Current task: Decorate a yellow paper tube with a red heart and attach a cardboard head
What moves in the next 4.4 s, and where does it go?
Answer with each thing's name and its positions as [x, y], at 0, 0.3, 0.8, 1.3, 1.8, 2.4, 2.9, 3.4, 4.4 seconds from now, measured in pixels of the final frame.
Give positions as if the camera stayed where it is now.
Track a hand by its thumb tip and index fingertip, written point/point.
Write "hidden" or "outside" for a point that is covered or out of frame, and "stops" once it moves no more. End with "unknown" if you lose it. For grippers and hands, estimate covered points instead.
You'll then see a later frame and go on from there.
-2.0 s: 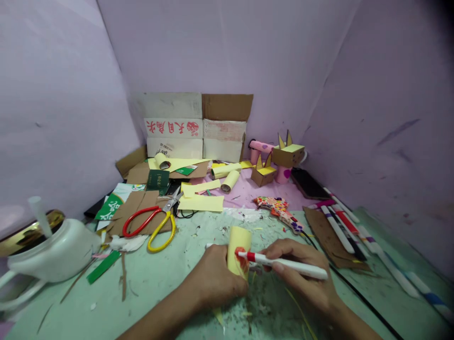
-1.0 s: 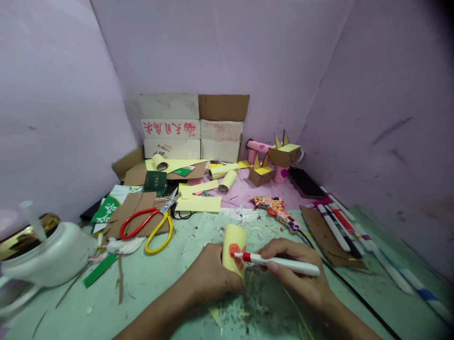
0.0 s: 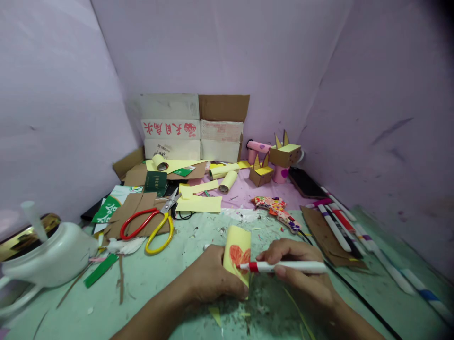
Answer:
white marker with red tip: [282, 267] [280, 270] [282, 271] [283, 268] [282, 266] [284, 271] [284, 267] [280, 255] [278, 257]
left hand: [250, 299]/[244, 278] [246, 303]/[242, 282] [244, 308]/[243, 287] [244, 309]/[242, 288] [245, 307]/[243, 286] [248, 299]/[244, 282] [249, 299]/[250, 277] [250, 297]/[248, 270] [252, 294]/[249, 269]
right hand: [271, 268]/[267, 269] [266, 268]/[265, 271] [269, 270]/[269, 273] [268, 267]/[267, 270] [269, 264]/[267, 269] [272, 270]/[269, 272] [273, 267]/[269, 269] [271, 254]/[266, 257] [270, 253]/[264, 261]

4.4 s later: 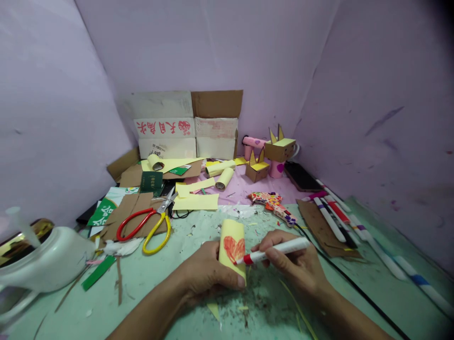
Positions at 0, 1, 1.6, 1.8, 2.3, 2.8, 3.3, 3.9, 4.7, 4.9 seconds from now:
yellow paper tube with red heart: [233, 249] [233, 249] [229, 242] stops
white marker with red tip: [273, 251] [275, 249] [282, 242] [278, 247] [276, 250] [276, 246] [282, 237] [282, 237] [275, 245] [279, 241]
left hand: [248, 288]/[246, 264] [248, 287]/[246, 264] [249, 266]/[242, 260] [249, 267]/[242, 262] stops
right hand: [265, 247]/[260, 255] [267, 246]/[260, 252] [272, 237]/[267, 244] [267, 244]/[262, 249] [263, 248]/[260, 254] [264, 243]/[261, 249] [273, 233]/[268, 241] [273, 231]/[268, 241] [264, 243]/[261, 247] [268, 238]/[263, 243]

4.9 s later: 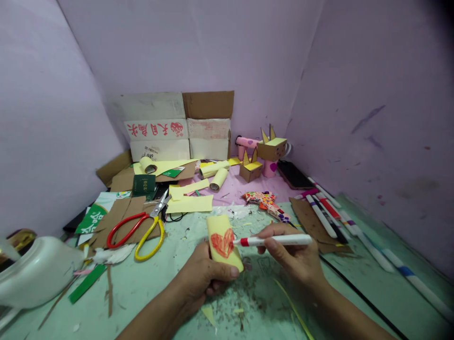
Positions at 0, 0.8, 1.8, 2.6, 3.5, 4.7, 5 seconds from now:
white marker with red tip: [272, 241] [267, 247] [265, 247] [267, 247] [265, 244] [271, 240] [272, 238]
right hand: [261, 239]/[256, 243] [256, 245]/[253, 247] [255, 246]/[252, 247] [254, 247]/[252, 249] [254, 245]/[252, 244] [260, 239]/[256, 240] [262, 235]/[259, 237]

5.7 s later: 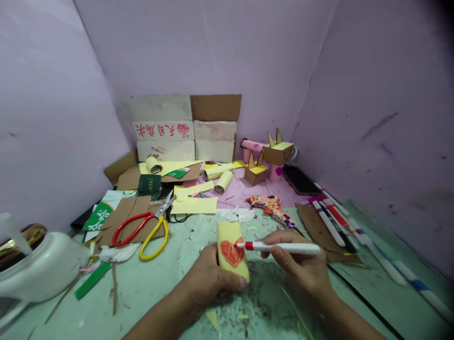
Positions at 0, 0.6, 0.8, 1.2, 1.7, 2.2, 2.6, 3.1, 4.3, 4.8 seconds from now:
white marker with red tip: [277, 247] [278, 249] [278, 249] [287, 241] [279, 247] [280, 244] [283, 241] [283, 242] [279, 248] [280, 248]
right hand: [267, 245]/[264, 247] [268, 246]/[263, 248] [269, 246]/[263, 249] [279, 238]/[272, 238] [268, 243]/[264, 247] [271, 240]/[266, 243] [273, 235]/[270, 241] [275, 236]/[270, 242] [269, 244]/[263, 247] [268, 245]/[263, 248]

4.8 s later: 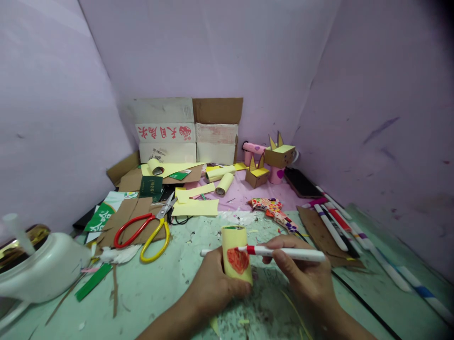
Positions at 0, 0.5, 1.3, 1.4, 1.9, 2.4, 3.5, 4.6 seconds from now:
yellow paper tube with red heart: [236, 257] [235, 255] [229, 248] stops
left hand: [250, 290]/[246, 270] [251, 288]/[248, 266] [248, 276]/[240, 269] [249, 277]/[243, 271] stops

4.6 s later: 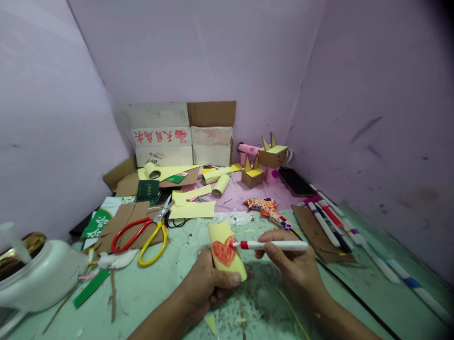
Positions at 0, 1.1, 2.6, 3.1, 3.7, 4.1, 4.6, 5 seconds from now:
white marker with red tip: [270, 246] [269, 249] [268, 256] [268, 256] [271, 249] [278, 241] [274, 243] [272, 246]
right hand: [262, 240]/[258, 242] [260, 247]/[257, 250] [258, 253]/[254, 258] [259, 251]/[256, 257] [263, 243]/[259, 250] [273, 237]/[265, 241] [267, 239]/[262, 242] [264, 242]/[260, 243]

